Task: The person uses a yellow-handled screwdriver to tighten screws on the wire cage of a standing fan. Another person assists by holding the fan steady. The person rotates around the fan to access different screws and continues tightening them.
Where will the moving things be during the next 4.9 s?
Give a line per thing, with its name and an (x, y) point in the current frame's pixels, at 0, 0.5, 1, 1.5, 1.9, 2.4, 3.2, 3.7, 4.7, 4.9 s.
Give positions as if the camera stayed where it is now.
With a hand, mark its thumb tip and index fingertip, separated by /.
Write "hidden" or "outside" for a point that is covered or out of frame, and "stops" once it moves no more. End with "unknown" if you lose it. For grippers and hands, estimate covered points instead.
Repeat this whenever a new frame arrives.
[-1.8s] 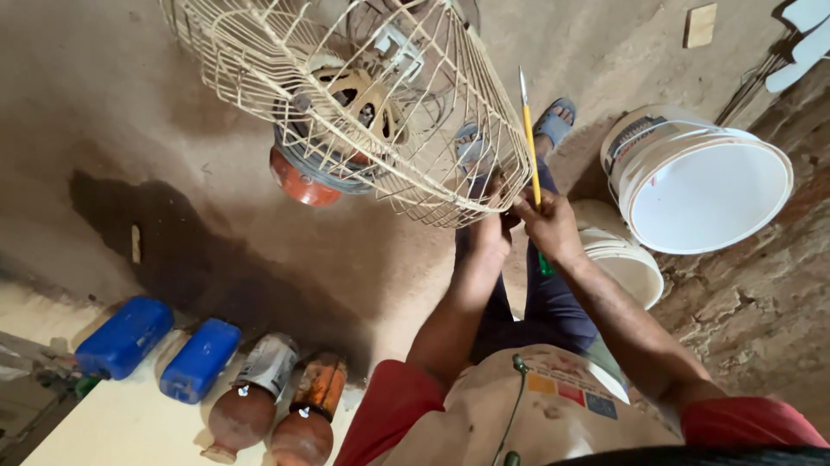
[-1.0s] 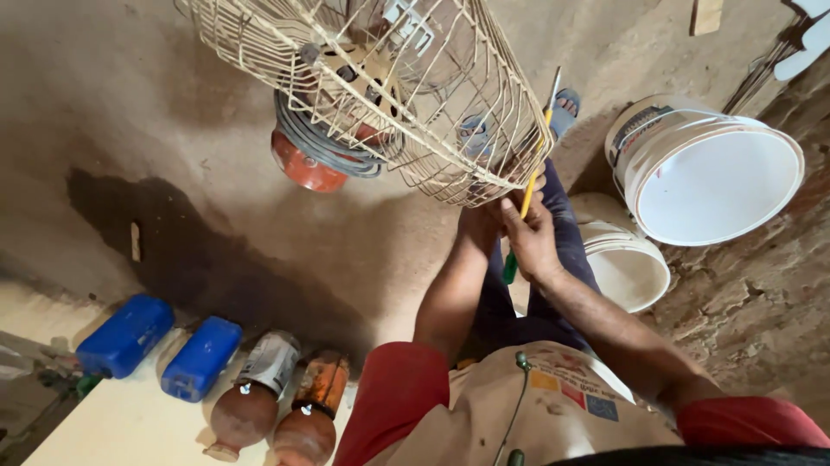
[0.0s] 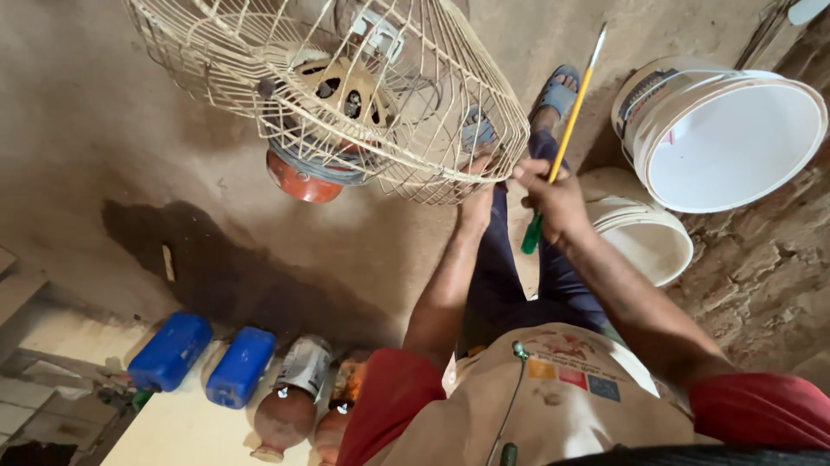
yellow and green screwdriver: (567, 140) (543, 165) (523, 149) (529, 153) (525, 142) (514, 138) (523, 150) (530, 138) (524, 161) (499, 165)
standing fan with wire cage: (340, 88) (341, 85) (329, 78) (323, 82) (325, 89) (320, 95) (315, 78) (330, 55) (324, 54) (323, 54)
left hand: (495, 165)/(504, 161) (495, 176)/(491, 156) (523, 175)/(501, 173) (514, 161)/(504, 157) (520, 175)/(510, 158) (469, 173)/(475, 165) (487, 168)/(492, 158) (483, 166)/(488, 166) (473, 161)/(469, 144) (469, 166)/(470, 147)
right hand: (517, 173)/(519, 169) (507, 182)/(505, 168) (503, 174)/(498, 172) (515, 163)/(515, 149) (505, 169)/(500, 163) (499, 170)/(500, 175) (497, 176)/(499, 174) (518, 155)/(522, 142) (499, 178)/(490, 187) (482, 181)/(473, 184)

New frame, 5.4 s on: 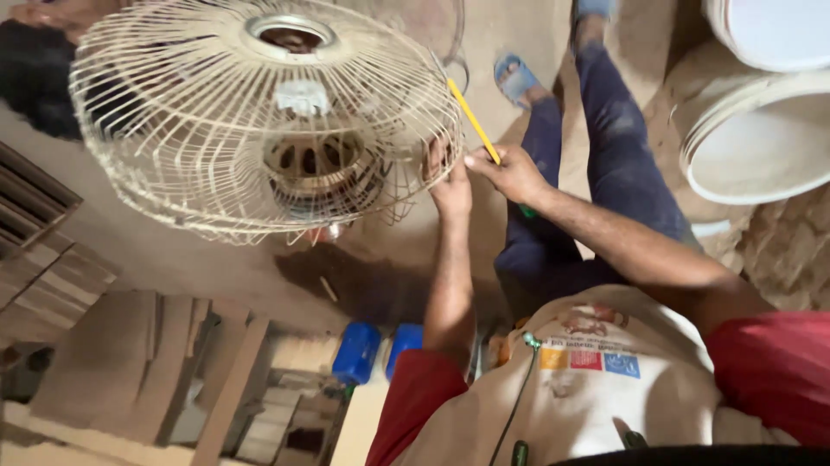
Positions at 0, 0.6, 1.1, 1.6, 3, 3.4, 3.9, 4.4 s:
yellow and green screwdriver: (482, 136) (484, 133) (483, 137) (476, 143) (513, 122) (486, 149) (508, 133) (502, 119)
standing fan with wire cage: (279, 127) (285, 120) (284, 126) (287, 124) (288, 116) (296, 119) stops
left hand: (459, 152)/(447, 134) (462, 143)/(448, 122) (461, 148)/(449, 119) (457, 150)/(446, 121) (464, 153)/(446, 135) (477, 174)/(458, 148) (463, 162)/(458, 146) (456, 155)/(456, 147)
right hand: (468, 161)/(467, 168) (473, 163)/(470, 168) (466, 166)/(465, 173) (462, 167)/(462, 173) (477, 158)/(477, 156) (470, 175)/(466, 167) (481, 166)/(490, 143) (490, 152)/(495, 147)

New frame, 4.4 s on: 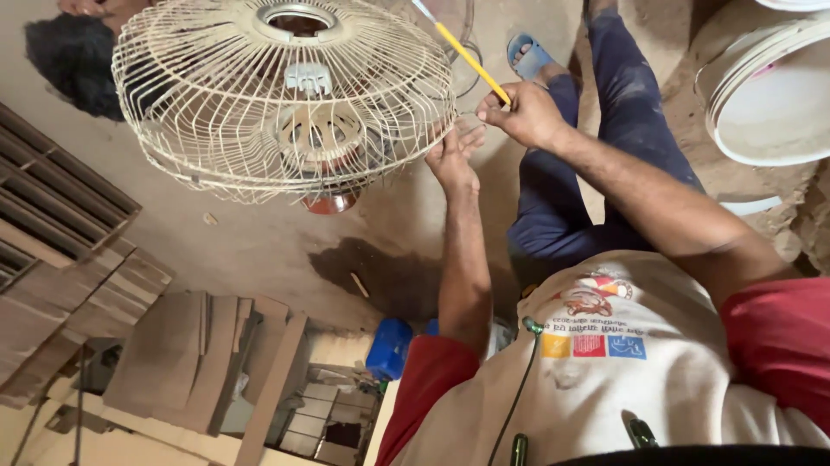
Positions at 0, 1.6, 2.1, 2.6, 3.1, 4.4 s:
yellow and green screwdriver: (490, 82) (511, 135) (536, 71) (609, 40) (581, 17) (353, 88)
standing fan with wire cage: (292, 101) (337, 132) (339, 91) (346, 101) (340, 67) (336, 117)
short thin tie wire: (469, 114) hidden (496, 59) hidden hidden outside
left hand: (450, 124)/(451, 117) (451, 161)/(454, 158) (467, 98)/(466, 94) (484, 109)/(482, 107) (484, 89)/(479, 78) (485, 126)/(463, 116)
right hand: (481, 115)/(486, 111) (497, 153)/(488, 141) (508, 79)/(504, 82) (576, 44)/(579, 56) (544, 57)/(551, 35) (381, 129)/(361, 96)

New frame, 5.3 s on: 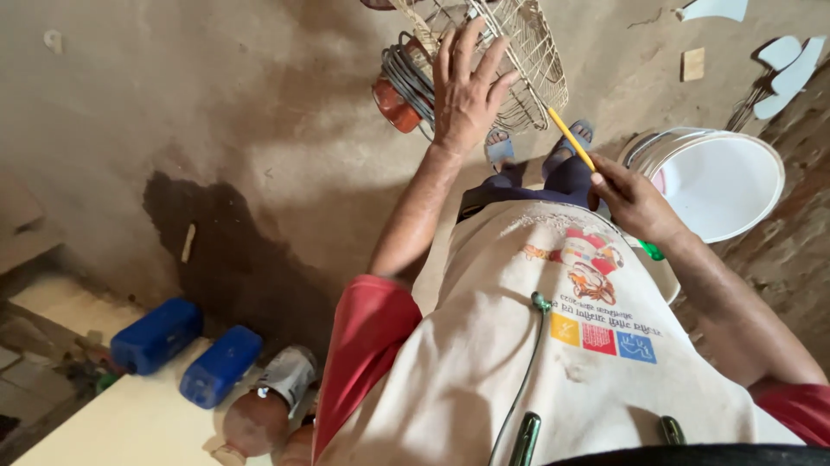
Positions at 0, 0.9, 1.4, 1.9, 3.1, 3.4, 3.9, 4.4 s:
yellow and green screwdriver: (590, 164) (586, 160) (652, 99) (585, 142) (625, 155) (622, 153) (601, 161) (590, 164)
standing fan with wire cage: (482, 58) (479, 72) (486, 67) (466, 60) (521, 10) outside outside outside
left hand: (515, 75)/(505, 36) (498, 62)/(491, 29) (508, 71)/(507, 39) (491, 84)/(489, 54) (507, 72)/(499, 14) (480, 6)/outside outside outside
right hand: (596, 182)/(586, 157) (585, 165)/(575, 154) (632, 110)/(625, 82) (580, 149)/(564, 127) (625, 171)/(609, 141) (617, 173)/(607, 139) (601, 187)/(596, 142) (593, 194)/(583, 146)

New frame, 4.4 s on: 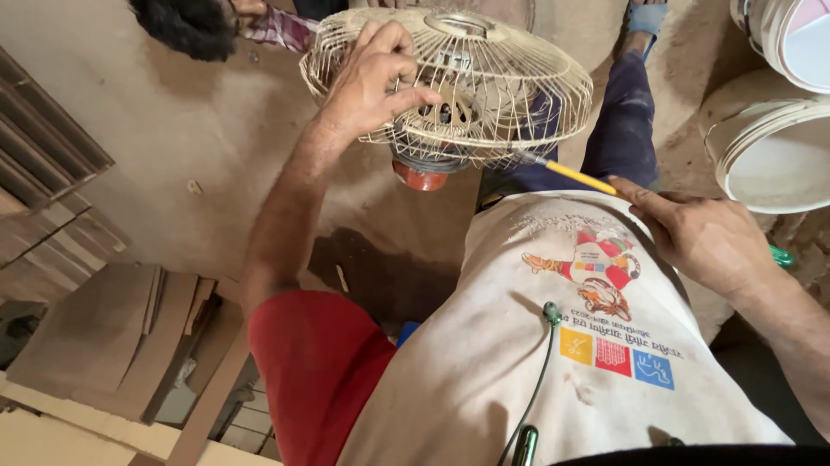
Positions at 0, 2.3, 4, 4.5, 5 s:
yellow and green screwdriver: (632, 198) (620, 166) (621, 184) (629, 192) (598, 211)
standing fan with wire cage: (447, 88) (433, 115) (424, 114) (417, 128) (430, 115)
left hand: (438, 107)/(399, 89) (428, 113)/(408, 73) (448, 99)/(406, 69) (457, 97)/(412, 64) unknown
right hand: (648, 230)/(615, 181) (620, 173)/(620, 165) (612, 182)/(623, 193) (628, 186)/(617, 208) (602, 203)/(580, 217)

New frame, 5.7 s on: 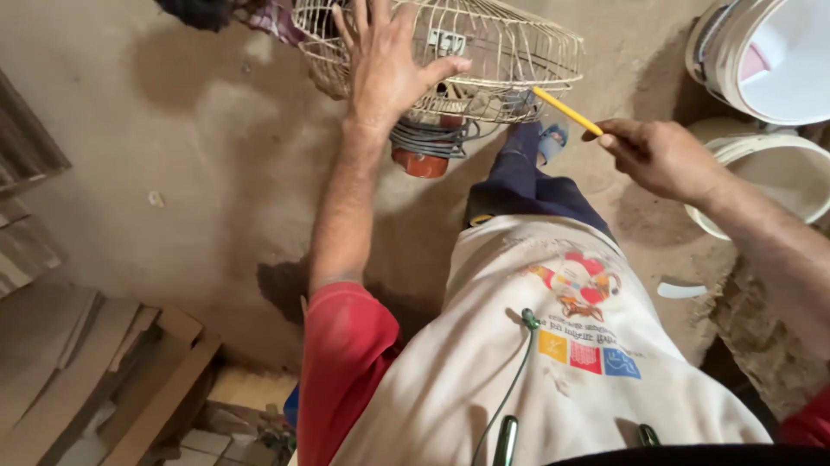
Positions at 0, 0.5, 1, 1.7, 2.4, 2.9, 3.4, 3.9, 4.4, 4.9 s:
yellow and green screwdriver: (610, 138) (616, 110) (649, 81) (686, 116) (676, 61) (642, 75) (639, 103) (617, 105) (615, 100) (632, 85)
standing fan with wire cage: (438, 58) (429, 72) (425, 77) (456, 85) (453, 59) (455, 70) (474, 66) (462, 73) (461, 72) (455, 64)
left hand: (465, 70)/(408, 0) (498, 98)/(494, 86) (500, 90)/(506, 75) (509, 85)/(492, 68) (483, 84)/(460, 73) (465, 95)/(461, 88) (457, 87)/(454, 72) (439, 87)/(435, 73) (437, 92)/(426, 77) (410, 80)/(360, 86)
right hand: (599, 147)/(593, 137) (606, 123)/(603, 102) (647, 96)/(647, 81) (691, 116)/(678, 137) (678, 74)/(665, 61) (648, 87)/(617, 73) (649, 111)/(620, 122) (625, 107)/(608, 101) (629, 110)/(609, 96) (645, 93)/(612, 72)

